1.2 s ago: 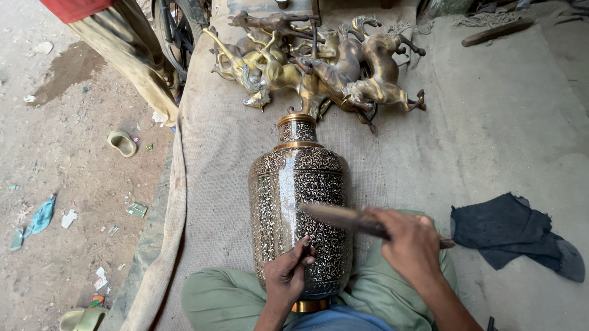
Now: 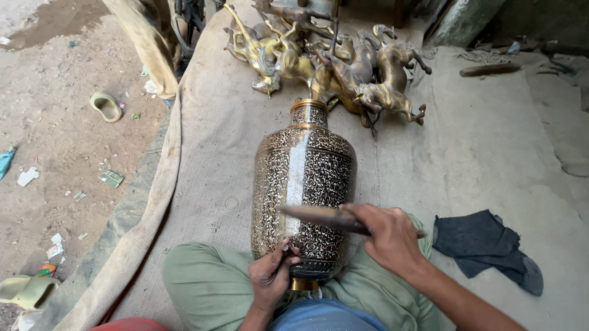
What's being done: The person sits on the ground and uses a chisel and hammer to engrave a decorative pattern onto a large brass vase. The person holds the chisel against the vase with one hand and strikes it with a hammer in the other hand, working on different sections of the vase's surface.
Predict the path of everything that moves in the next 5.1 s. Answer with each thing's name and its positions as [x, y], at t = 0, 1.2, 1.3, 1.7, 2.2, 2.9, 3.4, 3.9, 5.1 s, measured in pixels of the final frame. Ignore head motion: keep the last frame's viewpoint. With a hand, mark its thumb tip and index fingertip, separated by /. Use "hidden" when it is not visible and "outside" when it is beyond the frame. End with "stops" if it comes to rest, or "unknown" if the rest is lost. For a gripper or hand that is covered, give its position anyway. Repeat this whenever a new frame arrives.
wooden stick hammer: [346, 221] [335, 235] [334, 220] [330, 228] [333, 243] [322, 235] [376, 214] [345, 249] [367, 243]
small metal chisel: [285, 249] [287, 255] [290, 249] [289, 250] [287, 261] [289, 251] [295, 254] hidden [300, 260]
left hand: [290, 257]/[288, 239] [291, 257]/[293, 244] [291, 258]/[293, 240] [291, 257]/[292, 240] [293, 258]/[296, 245] [289, 256]/[292, 240] [287, 263]/[299, 245] [286, 264]/[299, 249] [285, 269]/[300, 261]
right hand: [364, 232]/[344, 208] [351, 236]/[335, 217] [350, 237]/[334, 217] [355, 239]/[335, 220] [356, 249]/[335, 228] [352, 244]/[332, 223] [363, 242]/[355, 213] [363, 251]/[347, 228] [365, 258]/[357, 234]

